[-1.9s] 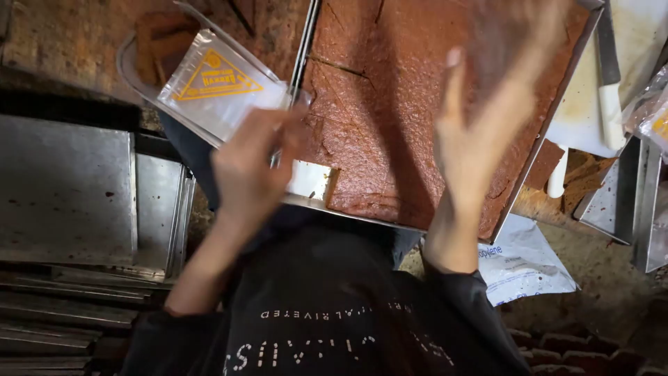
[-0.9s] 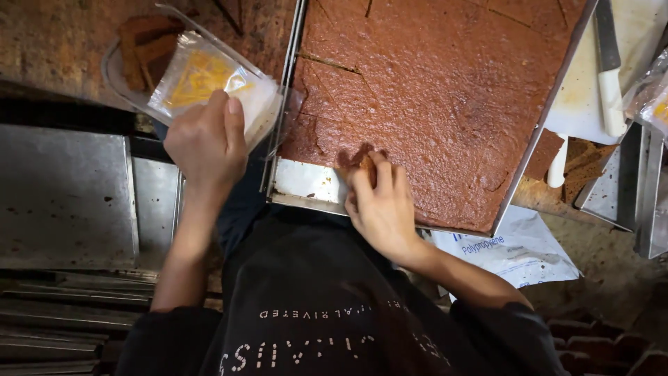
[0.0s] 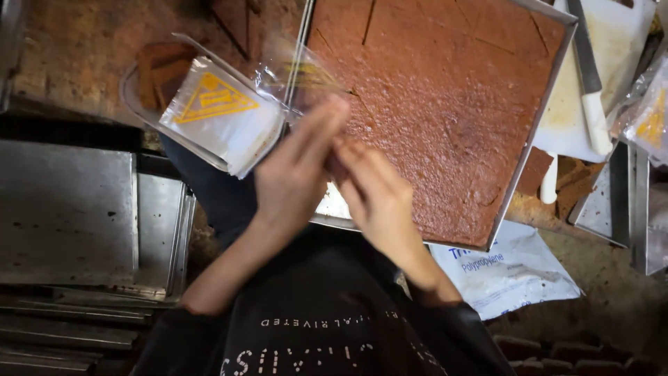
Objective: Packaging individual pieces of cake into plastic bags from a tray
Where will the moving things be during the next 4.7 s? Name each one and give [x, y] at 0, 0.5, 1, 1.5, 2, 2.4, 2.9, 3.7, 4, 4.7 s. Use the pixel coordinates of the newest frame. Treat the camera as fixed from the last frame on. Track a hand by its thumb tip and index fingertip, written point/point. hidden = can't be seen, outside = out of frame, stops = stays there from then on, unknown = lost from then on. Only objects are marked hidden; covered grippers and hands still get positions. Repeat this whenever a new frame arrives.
triangular brown cake piece: [360, 198] [360, 198] [341, 196] [283, 147] hidden hidden hidden hidden hidden hidden
triangular brown cake piece: [298, 162] [298, 162] [298, 162] [298, 162] [298, 162] [297, 159] [292, 137] hidden hidden hidden
triangular brown cake piece: [320, 150] [320, 150] [320, 150] [320, 150] [320, 150] hidden hidden [309, 137] [302, 151] [303, 137]
clear bag with yellow logo: hidden hidden hidden hidden hidden hidden hidden [217, 103] [215, 105] [228, 93]
left hand: [328, 130]/[349, 107] [274, 120]/[263, 101] [242, 133]/[228, 122] [258, 138]/[278, 99] [276, 124]/[267, 105] [240, 118]/[232, 126] [256, 139]/[270, 103] [270, 131]/[238, 148] [236, 135]/[222, 131] [283, 125]/[306, 91]
right hand: [338, 172]/[332, 148] [474, 117]/[502, 89] [343, 215]/[344, 203] [294, 168]/[287, 164] [461, 75]/[497, 35] [287, 191]/[286, 172] [297, 160]/[298, 130] [313, 154]/[315, 119] [312, 172]/[309, 138] [310, 162]/[306, 146]

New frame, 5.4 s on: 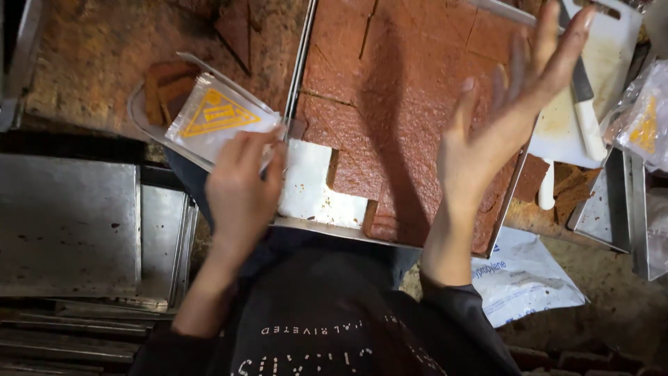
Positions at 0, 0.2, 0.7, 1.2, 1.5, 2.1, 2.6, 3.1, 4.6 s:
triangular brown cake piece: [312, 127] [314, 129] [333, 116] [295, 162] [303, 155] hidden hidden hidden hidden
triangular brown cake piece: [334, 115] [334, 115] [334, 115] [334, 115] [334, 115] [334, 115] [327, 122] [319, 125] hidden
clear bag with yellow logo: [221, 117] [224, 120] [222, 117] [227, 117] [295, 155] hidden hidden hidden hidden
left hand: [279, 146]/[278, 129] [273, 142]/[245, 159] [246, 140]/[248, 128] [289, 136]/[296, 105] [330, 183]/[364, 169] [263, 141]/[261, 136] [246, 127]/[239, 146] [249, 139]/[235, 148] [249, 130]/[242, 148]
right hand: [471, 62]/[587, 36] [309, 148]/[313, 111] [362, 101]/[368, 96] [296, 178]/[287, 139] [325, 169]/[327, 150] [369, 86]/[368, 71] [308, 151]/[316, 133] [311, 138]/[310, 130] [308, 88]/[315, 55]

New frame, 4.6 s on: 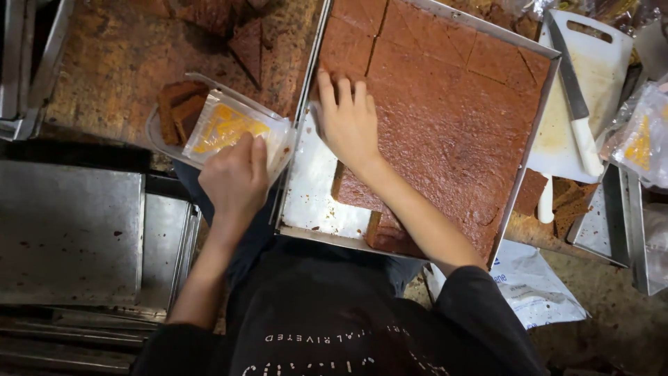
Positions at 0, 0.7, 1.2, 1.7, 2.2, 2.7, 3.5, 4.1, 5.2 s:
triangular brown cake piece: [325, 92] [300, 152] hidden hidden hidden hidden hidden hidden hidden
triangular brown cake piece: [349, 84] [349, 84] [349, 84] [335, 86] [346, 115] [287, 151] [391, 132] hidden hidden
triangular brown cake piece: [353, 191] [353, 191] [353, 191] [353, 191] [353, 191] [353, 191] [353, 191] [345, 181] [409, 142]
clear bag with yellow logo: [232, 131] [257, 99] hidden hidden hidden hidden hidden hidden hidden
clear bag with yellow logo: hidden [223, 130] [234, 132] [235, 130] [240, 132] [237, 128] [379, 132] hidden hidden
left hand: [258, 140]/[250, 157] [277, 153]/[289, 106] [281, 157]/[269, 135] [258, 149]/[257, 144] [255, 160]/[248, 147] [251, 159]/[261, 124] [324, 198]/[339, 179] [284, 153]/[251, 176] [249, 152]/[244, 148]
right hand: [315, 102]/[323, 71] [307, 170]/[289, 136] [430, 19]/outside [328, 114]/[332, 92] [340, 132]/[346, 121] [302, 174]/[292, 157] [394, 111]/[400, 74] [335, 205]/[343, 199] [418, 151]/[445, 142]

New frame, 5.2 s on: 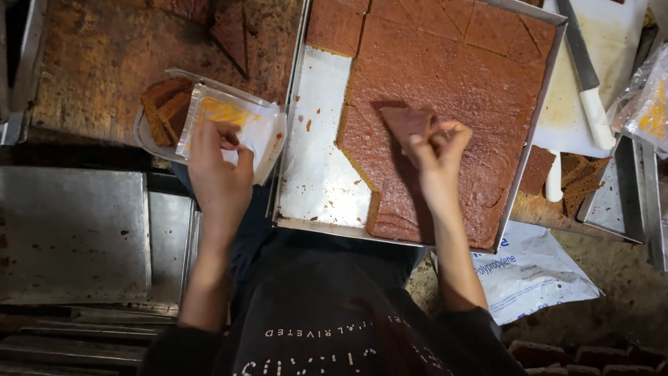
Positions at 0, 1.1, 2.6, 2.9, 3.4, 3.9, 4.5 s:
triangular brown cake piece: [406, 126] [329, 125] hidden hidden hidden hidden hidden
triangular brown cake piece: [389, 219] hidden [424, 205] [411, 140] [410, 135] [416, 144] [301, 151]
clear bag with yellow logo: [227, 123] [331, 159] hidden hidden hidden hidden hidden
clear bag with yellow logo: hidden [225, 130] [237, 122] [236, 117] [226, 115] [226, 116] [212, 109]
left hand: [240, 146]/[233, 143] [345, 219]/[364, 209] [275, 145]/[268, 139] [270, 136]/[235, 155] [262, 137]/[238, 144] [241, 155]/[239, 131] [268, 157]/[281, 110]
right hand: [416, 136]/[443, 125] [353, 159]/[381, 136] [404, 218]/[419, 176] [392, 162]/[400, 127] [382, 161]/[394, 136] [425, 154]/[447, 147] [316, 173]/[313, 155]

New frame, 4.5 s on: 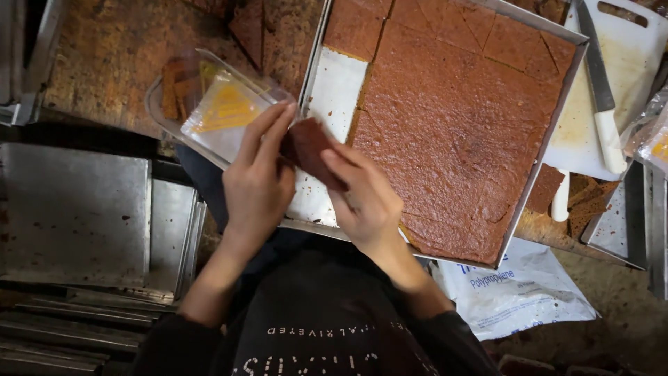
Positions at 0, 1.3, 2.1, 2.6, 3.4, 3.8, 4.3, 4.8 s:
triangular brown cake piece: hidden [427, 237] [406, 227] [394, 223] [412, 133] [402, 140] [425, 118] [287, 147]
triangular brown cake piece: hidden [415, 219] [376, 218] [367, 219] [335, 185] [335, 185] [335, 185] [332, 180]
triangular brown cake piece: hidden hidden [430, 231] [411, 225] [405, 160] stops
triangular brown cake piece: hidden hidden [454, 228] [434, 223] [463, 137] [462, 141] [461, 145] [460, 150]
clear bag with yellow logo: hidden [229, 115] [229, 115] [229, 115] [229, 115] [228, 112] [234, 114] [238, 88]
left hand: [278, 155]/[296, 109] [368, 224]/[365, 209] [375, 237]/[371, 188] [373, 242]/[368, 188] [321, 149]/[324, 150] [286, 143]/[272, 136] [244, 131]/[238, 125] [271, 130]/[286, 95]
right hand: [326, 174]/[325, 157] [453, 235]/[492, 239] [415, 237]/[437, 220] [400, 252]/[421, 210] [439, 176]/[452, 150] [393, 160]/[420, 132] [431, 133]/[456, 118] [307, 178]/[291, 156]

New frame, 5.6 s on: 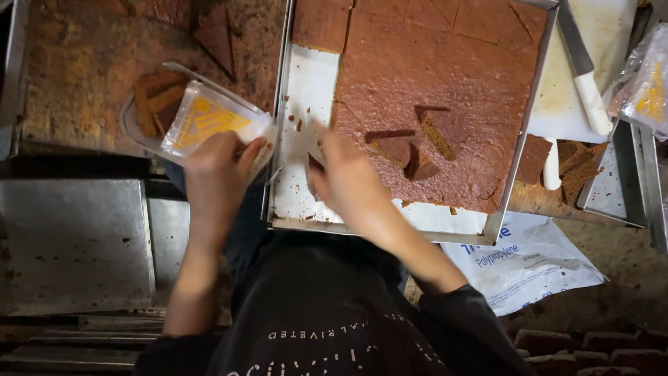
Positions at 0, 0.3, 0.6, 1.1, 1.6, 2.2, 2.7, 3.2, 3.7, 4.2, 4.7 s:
triangular brown cake piece: [315, 169] [308, 188] [303, 142] [305, 164] hidden hidden hidden hidden hidden hidden hidden
triangular brown cake piece: [391, 147] [391, 147] [391, 147] [391, 147] [391, 147] [387, 134] [441, 102] [428, 111] [416, 119] stops
triangular brown cake piece: [421, 165] [421, 165] [421, 165] [421, 165] [421, 165] hidden hidden [380, 123] [348, 147] [355, 169] [371, 203]
clear bag with yellow logo: [214, 123] [216, 121] [215, 123] [249, 94] hidden hidden hidden hidden hidden hidden hidden
clear bag with yellow logo: hidden hidden hidden [213, 127] [206, 124] [214, 122] [216, 122] [251, 98] [273, 81] [320, 157] [381, 208]
left hand: [266, 143]/[241, 154] [231, 145]/[221, 143] [235, 152]/[245, 128] [298, 139]/[305, 108] [262, 133]/[249, 111] [230, 142]/[221, 137] [233, 149]/[248, 122] [279, 146]/[299, 121] [299, 143]/[323, 102] [348, 180]/[383, 158] [395, 258]/[425, 228]
right hand: [311, 171]/[316, 129] [311, 205]/[316, 174] [323, 134]/[322, 126] [305, 168]/[300, 152] [461, 69]/[573, 9] [390, 154]/[398, 124] [448, 124]/[430, 84] [366, 144]/[370, 117] [371, 161]/[367, 161] [374, 165]/[380, 156] [380, 189]/[361, 167]

